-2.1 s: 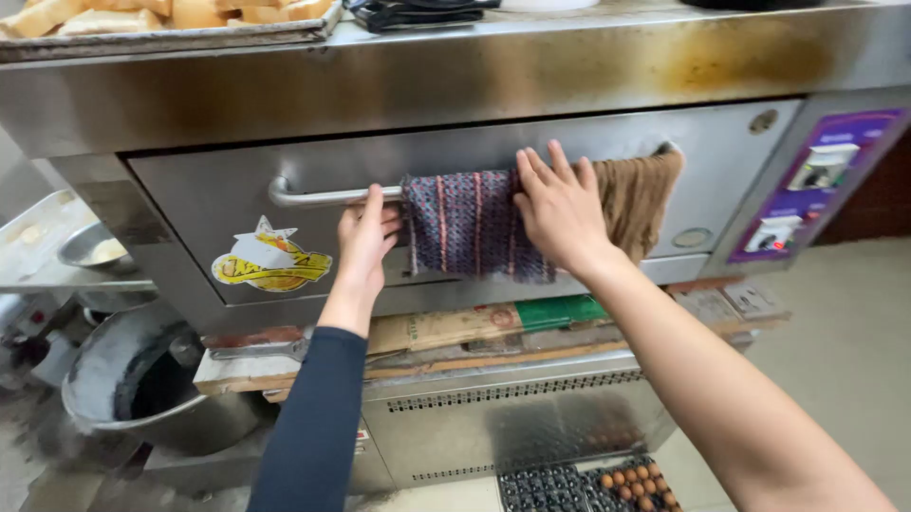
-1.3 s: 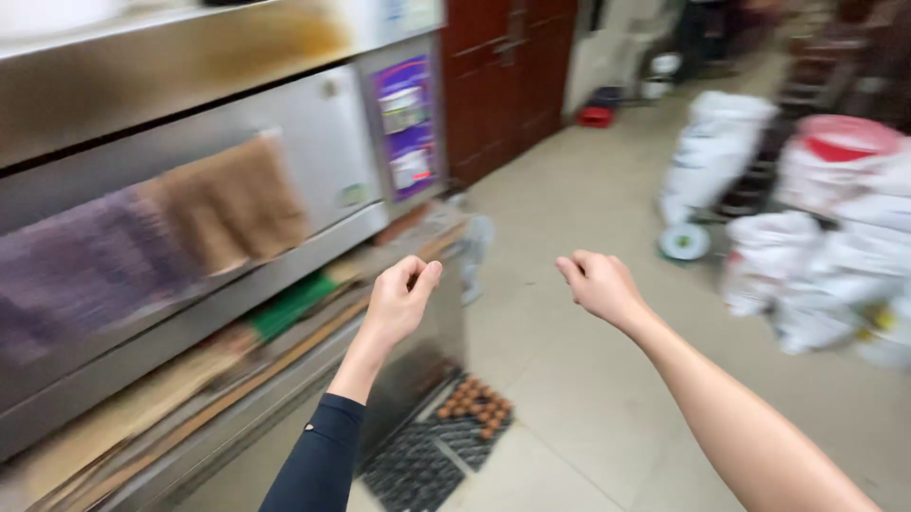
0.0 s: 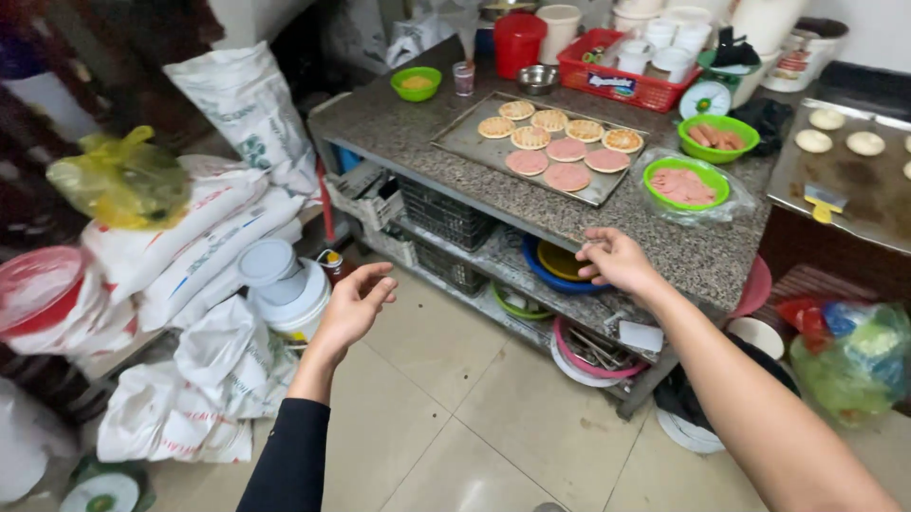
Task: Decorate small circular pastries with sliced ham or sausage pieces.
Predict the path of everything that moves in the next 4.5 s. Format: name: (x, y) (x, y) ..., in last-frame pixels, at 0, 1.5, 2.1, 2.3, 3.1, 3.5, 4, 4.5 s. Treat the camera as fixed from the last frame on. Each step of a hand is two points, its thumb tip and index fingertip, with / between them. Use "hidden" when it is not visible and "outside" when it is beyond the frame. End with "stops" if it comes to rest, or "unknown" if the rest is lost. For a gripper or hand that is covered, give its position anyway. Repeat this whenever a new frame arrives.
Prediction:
handful of pink sausage slices: hidden hidden (609, 198) (614, 206) (531, 160) (477, 150) (468, 149) (469, 147)
left hand: (391, 281)/(392, 268) (532, 150)/(544, 147) (547, 152)/(556, 153) (550, 156)/(559, 157) (520, 126)/(528, 122) (467, 129)/(469, 127) (457, 126)/(461, 121) (460, 131)/(458, 133)
right hand: (590, 250)/(586, 235) (612, 209)/(621, 211) (595, 208)/(605, 197) (603, 207)/(612, 206) (537, 152)/(532, 154) (481, 143)/(478, 147) (472, 142)/(470, 146) (470, 143)/(471, 145)

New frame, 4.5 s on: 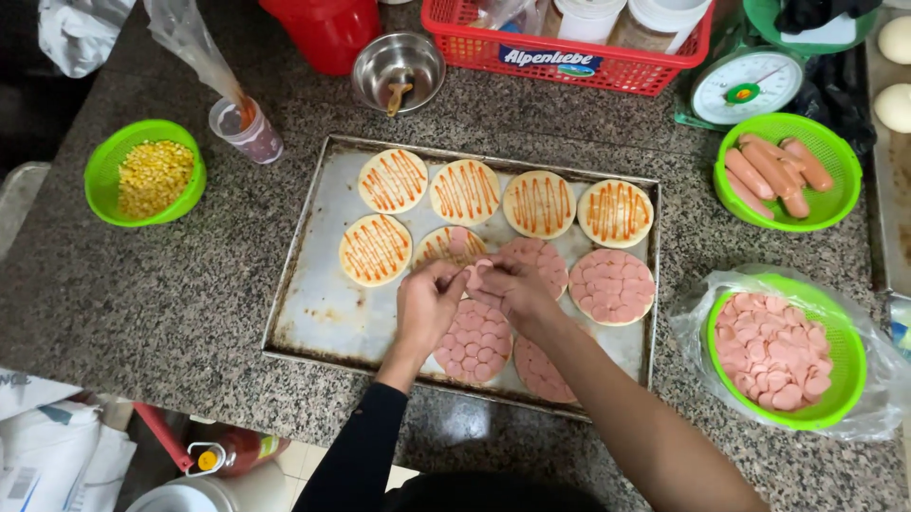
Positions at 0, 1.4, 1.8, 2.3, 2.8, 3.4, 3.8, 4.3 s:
handful of pink sausage slices: (480, 274) (500, 265) (486, 271) (476, 276) (489, 269) (490, 272) (483, 274) (475, 289)
left hand: (467, 274)/(458, 273) (448, 248)/(440, 251) (448, 246)/(442, 242) (461, 262)/(458, 256) (436, 258)/(441, 259) (445, 264)/(437, 266) (453, 259)/(449, 257) (455, 276)/(449, 272)
right hand: (482, 269)/(479, 262) (500, 256)/(493, 261) (491, 266)/(483, 258) (480, 266)/(472, 268) (500, 259)/(488, 255) (497, 263)/(488, 257) (491, 267)/(481, 260) (474, 281)/(468, 283)

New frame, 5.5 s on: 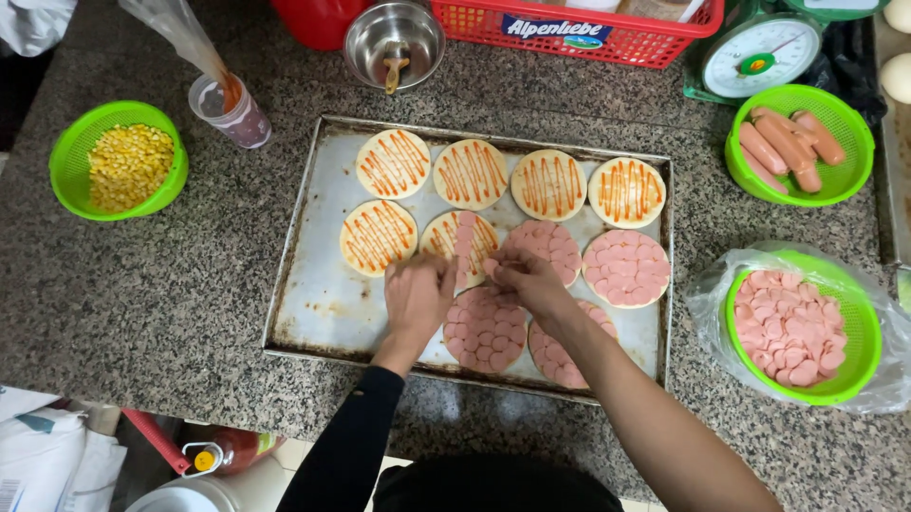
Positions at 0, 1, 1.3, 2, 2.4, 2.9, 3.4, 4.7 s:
handful of pink sausage slices: (492, 267) (479, 260) (484, 248) (496, 233) (492, 232) (478, 238) (486, 235) hidden
left hand: (454, 264)/(445, 276) (473, 262)/(463, 243) (457, 244)/(457, 240) (450, 202)/(442, 210) (452, 203)/(443, 210) (457, 227)/(461, 215) (438, 214)/(430, 217) (426, 226)/(421, 233)
right hand: (495, 267)/(492, 258) (490, 255)/(482, 255) (488, 242)/(480, 244) (500, 228)/(491, 232) (495, 225)/(486, 232) (486, 234)/(476, 235) (489, 228)/(483, 225) (478, 234)/(466, 234)

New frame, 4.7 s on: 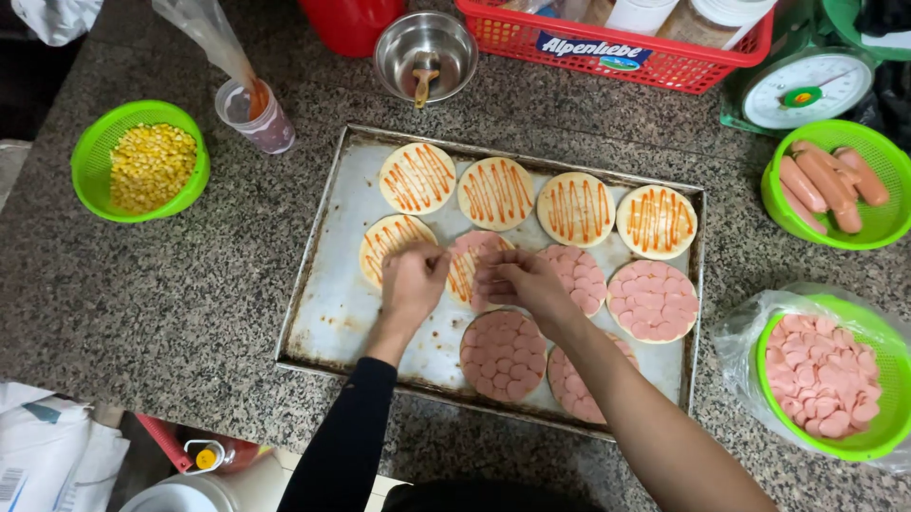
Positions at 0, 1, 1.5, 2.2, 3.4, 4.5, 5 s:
left hand: (449, 255)/(443, 261) (447, 255)/(439, 260) (444, 253)/(435, 262) (444, 270)/(451, 255) (709, 357)/(713, 344) (794, 411)/(790, 394) (794, 413)/(789, 395)
right hand: (501, 264)/(488, 262) (508, 261)/(495, 260) (509, 261)/(495, 262) (507, 261)/(495, 263) (881, 386)/(877, 370) (872, 458)/(867, 404) (891, 437)/(883, 415)

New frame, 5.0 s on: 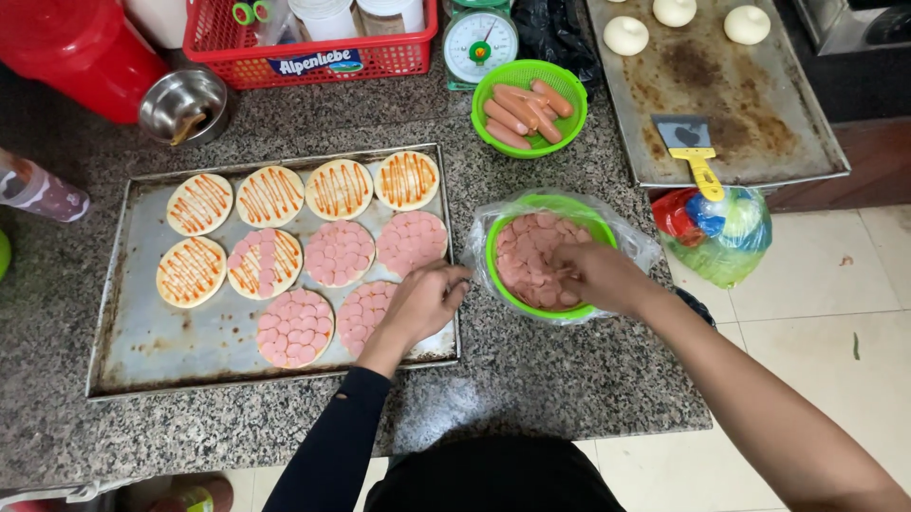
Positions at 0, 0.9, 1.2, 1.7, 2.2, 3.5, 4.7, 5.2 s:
handful of pink sausage slices: (561, 267) (376, 273) (302, 276) (253, 281) (229, 278) (227, 269) (237, 262) (236, 268)
left hand: (463, 287)/(467, 276) (349, 278)/(349, 277) (254, 287)/(259, 292) (200, 290)/(203, 310) (168, 280)/(173, 268) (183, 268)/(179, 279) (156, 277)/(152, 287) (185, 280)/(186, 286)
right hand: (563, 286)/(557, 272) (377, 263)/(369, 263) (300, 267)/(299, 264) (245, 275)/(249, 279) (221, 275)/(227, 275) (224, 263)/(232, 262) (237, 263)/(240, 259) (233, 268)/(235, 257)

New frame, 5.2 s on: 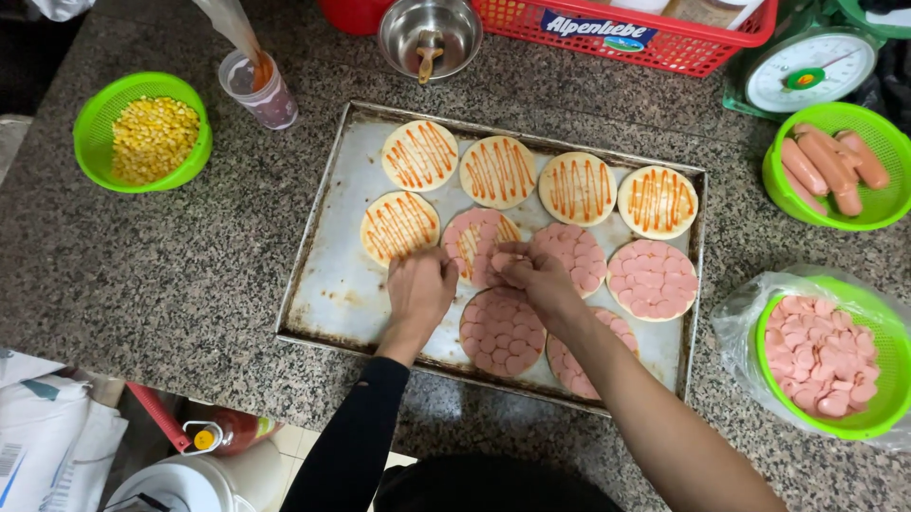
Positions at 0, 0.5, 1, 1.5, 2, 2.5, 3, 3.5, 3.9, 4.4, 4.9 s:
handful of pink sausage slices: (504, 263) (496, 265) (506, 274) (511, 270) (502, 268) (502, 270) (523, 255) (525, 252) (517, 251) stops
left hand: (453, 262)/(447, 266) (475, 260)/(467, 266) (442, 248)/(437, 252) (467, 270)/(460, 269) (484, 262)/(473, 265) (471, 247)/(471, 244) (480, 228)/(477, 226) (479, 212)/(473, 218) (510, 246)/(505, 241) (462, 225)/(455, 235) (472, 236)/(464, 241)
right hand: (507, 265)/(501, 248) (506, 260)/(495, 250) (510, 263)/(498, 260) (518, 262)/(509, 257) (507, 261)/(497, 254) (501, 264)/(493, 256) (529, 245)/(520, 241) (532, 244)/(522, 238) (521, 244)/(513, 237) (525, 247)/(524, 246) (519, 248)/(512, 243)

